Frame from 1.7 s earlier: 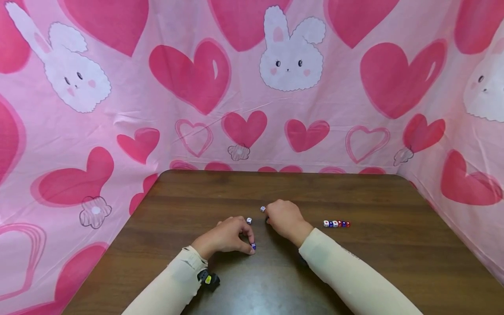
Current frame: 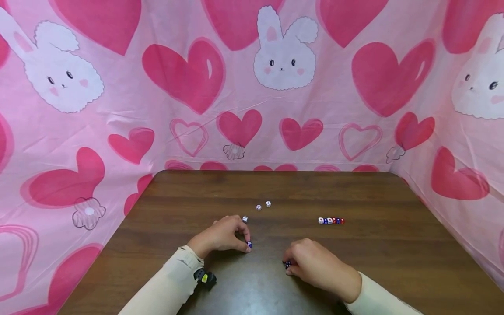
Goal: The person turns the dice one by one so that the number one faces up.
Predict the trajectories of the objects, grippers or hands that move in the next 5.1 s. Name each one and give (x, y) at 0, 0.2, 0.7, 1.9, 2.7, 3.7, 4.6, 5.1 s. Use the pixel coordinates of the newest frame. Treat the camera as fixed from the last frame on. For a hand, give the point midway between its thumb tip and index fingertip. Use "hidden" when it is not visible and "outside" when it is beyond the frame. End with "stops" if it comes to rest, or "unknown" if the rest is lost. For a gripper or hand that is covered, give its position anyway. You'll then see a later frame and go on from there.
blue die: (287, 263) (288, 265) (288, 264) (288, 254) stops
right hand: (287, 273) (288, 274) (287, 272) (287, 260) (290, 258) stops

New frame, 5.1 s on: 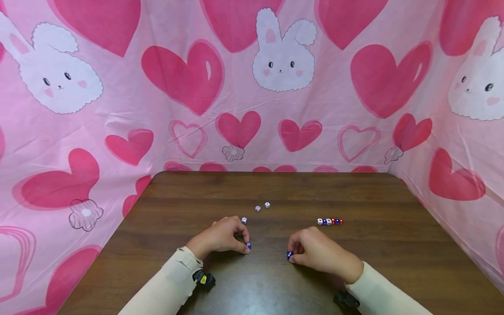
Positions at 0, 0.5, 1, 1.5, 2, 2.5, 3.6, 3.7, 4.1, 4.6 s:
blue die: (290, 255) (290, 256) (290, 256) (289, 257) (288, 258) (288, 256) (290, 256) (290, 256) (290, 256) (297, 244)
right hand: (291, 261) (294, 262) (290, 259) (287, 262) (287, 263) (288, 261) (294, 260) (294, 260) (291, 262) (297, 248)

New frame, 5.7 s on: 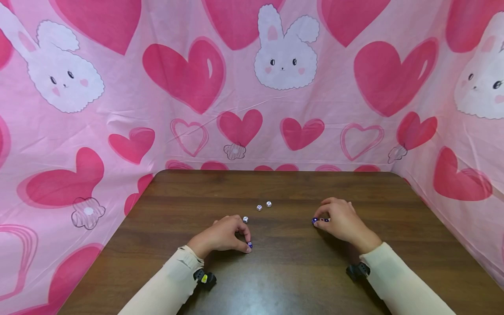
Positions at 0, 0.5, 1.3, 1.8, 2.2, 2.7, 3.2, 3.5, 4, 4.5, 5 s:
white die: (269, 204) (269, 204) (269, 204) (269, 204) (269, 204) (269, 204) (269, 204) (269, 207) (272, 214) (277, 229) (283, 245)
right hand: (316, 225) (318, 224) (319, 224) (317, 223) (305, 222) (284, 216) (270, 208) (269, 212) (272, 218) (278, 235) (283, 250)

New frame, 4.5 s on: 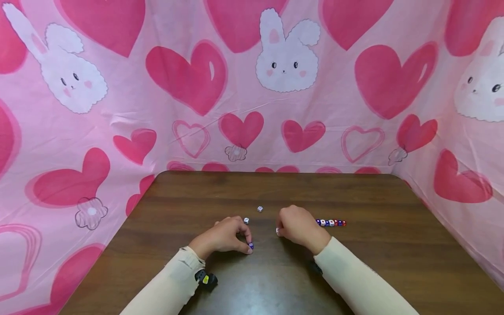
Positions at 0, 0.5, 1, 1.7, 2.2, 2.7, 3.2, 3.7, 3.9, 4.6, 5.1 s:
white die: (278, 230) (283, 246) (286, 255) stops
right hand: (278, 236) (283, 251) (287, 262) (284, 260) (284, 260) (285, 259) (285, 258) (282, 260) (281, 262) (286, 259) (288, 258)

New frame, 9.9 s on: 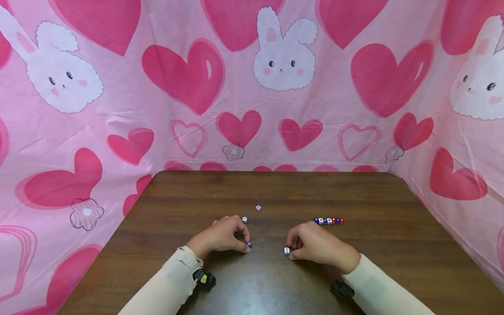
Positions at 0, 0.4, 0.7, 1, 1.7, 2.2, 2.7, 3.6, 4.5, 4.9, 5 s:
white die: (287, 250) (287, 251) (287, 251) (287, 252) (286, 252) (287, 252) (288, 252) (288, 250) (305, 226) (308, 225) (309, 224)
right hand: (290, 257) (292, 255) (286, 254) (285, 257) (286, 257) (288, 257) (291, 256) (288, 257) (305, 231) (309, 229) (309, 228)

